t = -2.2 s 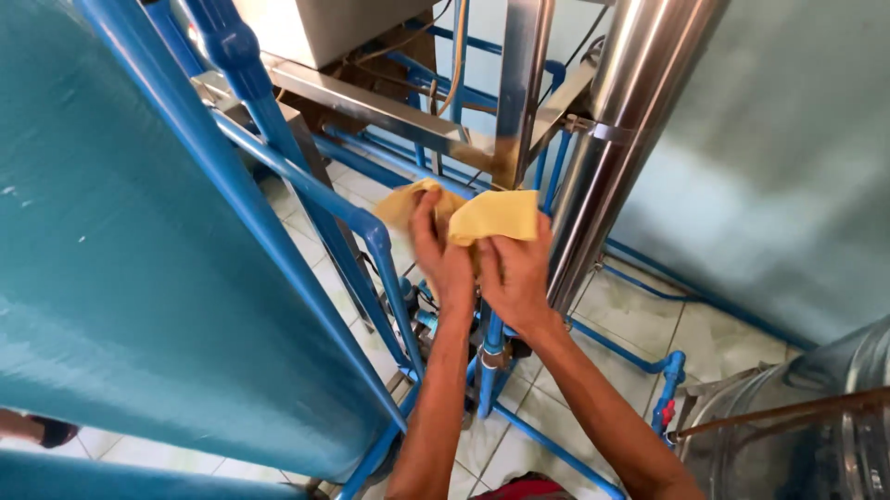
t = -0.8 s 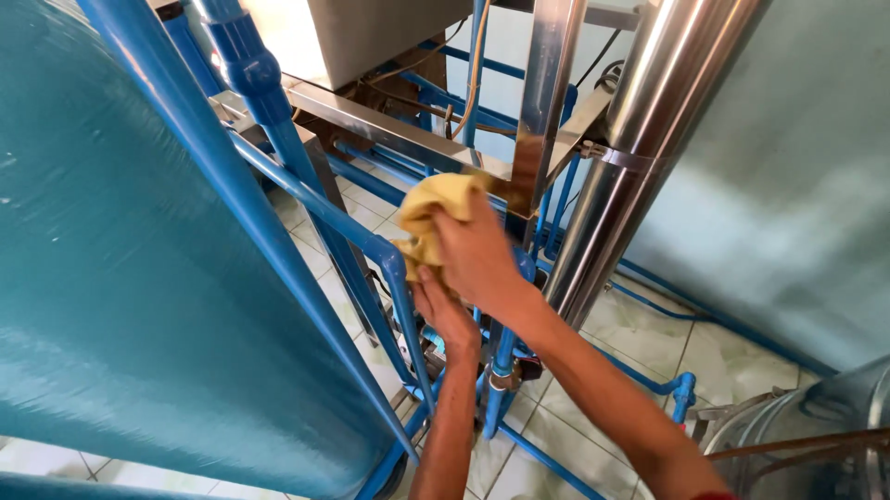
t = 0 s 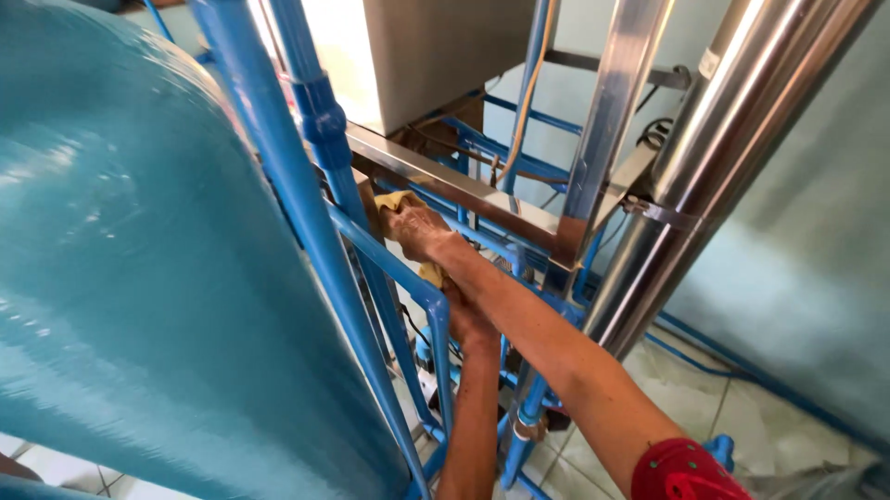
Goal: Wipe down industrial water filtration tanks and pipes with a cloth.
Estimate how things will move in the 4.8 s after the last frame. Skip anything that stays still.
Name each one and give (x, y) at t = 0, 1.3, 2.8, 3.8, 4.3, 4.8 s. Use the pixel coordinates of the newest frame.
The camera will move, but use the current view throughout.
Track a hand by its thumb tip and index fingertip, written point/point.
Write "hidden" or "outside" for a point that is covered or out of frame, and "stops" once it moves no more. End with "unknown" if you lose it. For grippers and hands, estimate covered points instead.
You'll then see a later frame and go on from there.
yellow cleaning cloth: (398, 215) (592, 295) outside (605, 195) (599, 213) (599, 252)
left hand: (446, 287)/(452, 266) (546, 326)/(536, 295) (639, 65)/outside (629, 266)/(620, 216) (629, 304)/(609, 256) (617, 337)/(606, 294)
right hand: (410, 239)/(388, 212) (618, 289)/(632, 262) outside (622, 195)/(607, 167) (612, 219)/(598, 188) (610, 259)/(605, 243)

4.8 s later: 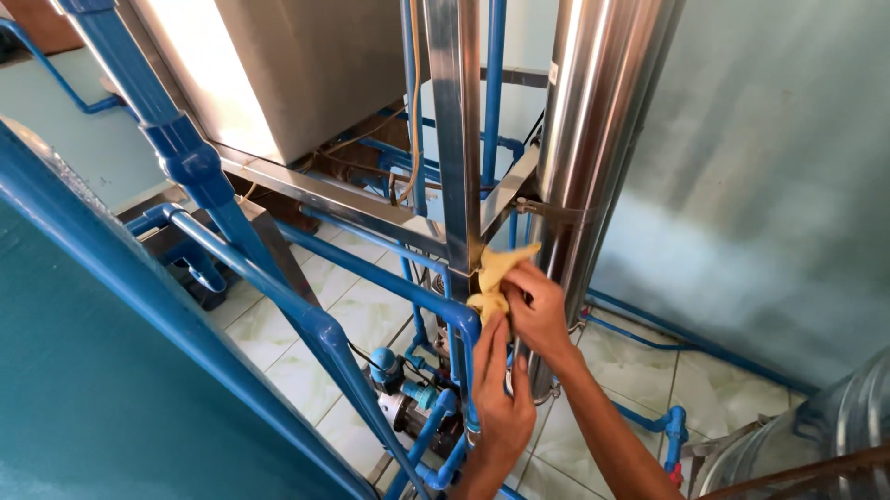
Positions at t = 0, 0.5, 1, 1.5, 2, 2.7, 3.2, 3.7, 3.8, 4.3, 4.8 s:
yellow cleaning cloth: (494, 278) (492, 283) (493, 311) (486, 330) (481, 346) (438, 436) (444, 350) (440, 350) (440, 349) (444, 304) (438, 302)
left hand: (517, 358)/(500, 319) (512, 364)/(499, 330) (509, 398)/(503, 367) (506, 412)/(499, 381) (509, 422)/(496, 391) (482, 430)/(477, 399) (486, 380)/(475, 345) (489, 365)/(474, 331) (482, 365)/(473, 334) (507, 343)/(496, 313) (499, 323)/(495, 296)
right hand: (509, 281)/(501, 267) (503, 288)/(494, 277) (496, 314)/(486, 303) (490, 323)/(484, 313) (484, 336)/(474, 327) (458, 457)/(445, 430) (491, 405)/(483, 383) (488, 403)/(480, 385) (487, 404)/(481, 388) (493, 399)/(484, 378) (500, 394)/(494, 379)

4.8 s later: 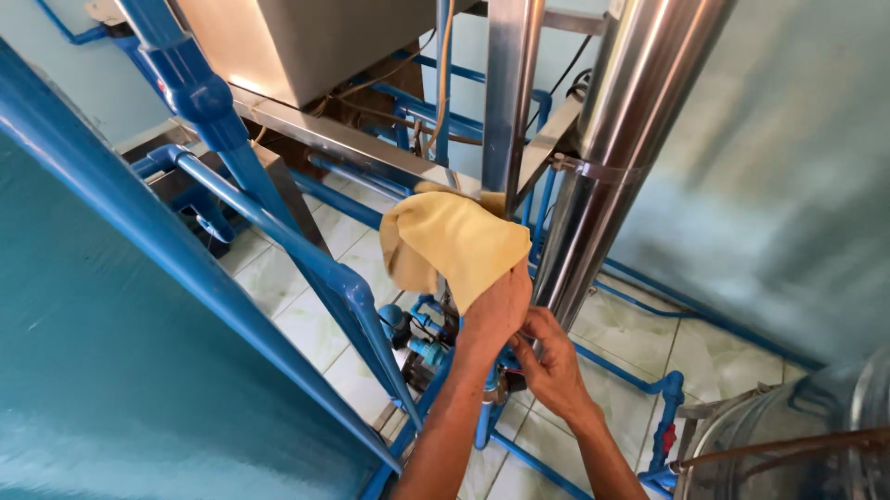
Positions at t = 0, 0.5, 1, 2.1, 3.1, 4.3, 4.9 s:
yellow cleaning cloth: (453, 243) (395, 225) (520, 306) (571, 206) (613, 199) (626, 191) (654, 131)
left hand: (516, 268)/(513, 240) (437, 230)/(431, 215) (553, 323)/(548, 295) (546, 282)/(544, 258) (577, 270)/(571, 248) (610, 243)/(610, 217) (582, 241)/(580, 216)
right hand: (513, 338)/(507, 322) (494, 342)/(483, 323) (554, 368)/(543, 334) (555, 216)/(558, 205) (588, 182)/(629, 168) (643, 165)/(619, 164) (624, 155)/(636, 127)

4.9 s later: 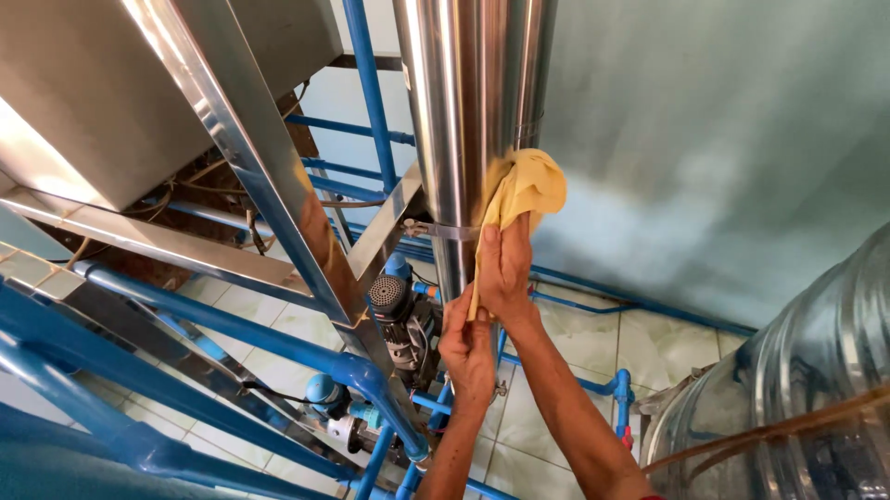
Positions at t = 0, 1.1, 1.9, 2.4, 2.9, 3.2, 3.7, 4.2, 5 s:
yellow cleaning cloth: (517, 199) (467, 290) (460, 266) (470, 278) (464, 277) (479, 259) (483, 299) (471, 290) (448, 139)
left hand: (478, 313)/(472, 287) (459, 352)/(444, 331) (459, 263)/(452, 251) (471, 285)/(466, 276) (467, 292)/(465, 276) (481, 284)/(486, 266) (471, 321)/(470, 305) (470, 317)/(462, 297) (460, 182)/(430, 146)
right hand: (491, 231)/(497, 200) (461, 332)/(454, 302) (483, 313)/(476, 271) (488, 320)/(482, 286) (480, 323)/(474, 289) (495, 291)/(501, 265) (493, 304)/(518, 274) (487, 293)/(502, 273) (477, 164)/(493, 108)

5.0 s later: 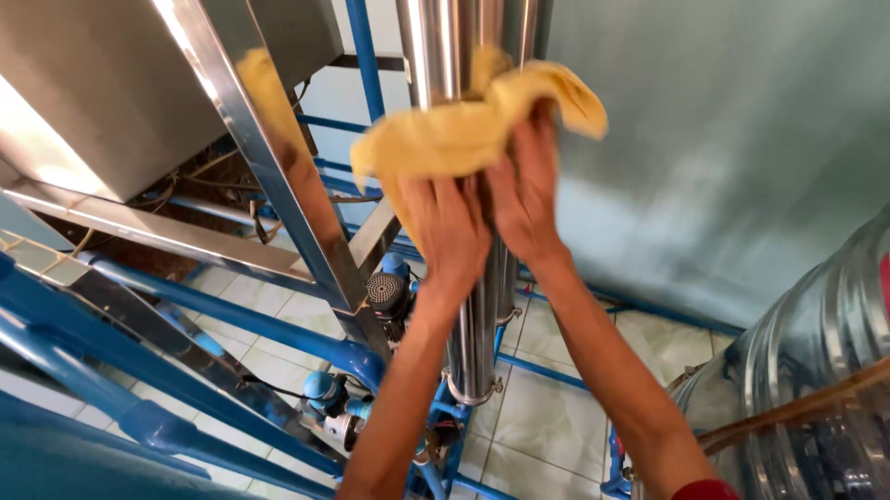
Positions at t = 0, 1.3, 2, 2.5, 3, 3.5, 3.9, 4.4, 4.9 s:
yellow cleaning cloth: (466, 132) (466, 105) (470, 231) (485, 243) (474, 286) (476, 355) (473, 337) (476, 370) (486, 330)
left hand: (476, 175)/(447, 139) (482, 148)/(455, 106) (499, 262)/(486, 229) (501, 304)/(482, 267) (505, 318)/(469, 288) (489, 389)/(475, 359) (490, 369)/(468, 344) (504, 404)/(485, 375) (521, 371)/(492, 345)
right hand: (495, 155)/(511, 101) (488, 134)/(499, 94) (504, 236)/(495, 217) (491, 246)/(497, 218) (493, 279)/(494, 254) (490, 352)/(486, 339) (488, 332)/(486, 314) (490, 339)/(474, 334) (498, 287)/(479, 278)

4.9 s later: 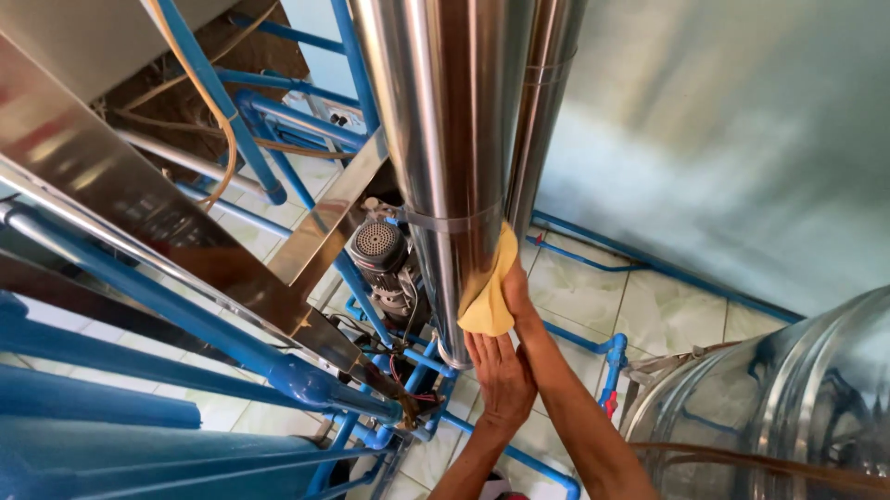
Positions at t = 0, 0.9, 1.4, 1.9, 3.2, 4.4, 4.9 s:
yellow cleaning cloth: (491, 294) (473, 299) (469, 324) (455, 258) (464, 296) (468, 295) (458, 229)
left hand: (524, 346)/(496, 316) (477, 363)/(452, 333) (463, 351)/(452, 340) (451, 249)/(432, 229) (457, 275)/(450, 265) (473, 284)/(463, 275) (447, 215)/(430, 189)
right hand: (510, 246)/(489, 232) (476, 297)/(479, 275) (462, 339)/(467, 318) (461, 308)/(462, 279) (471, 330)/(471, 305) (479, 320)/(485, 294) (486, 246)/(503, 216)

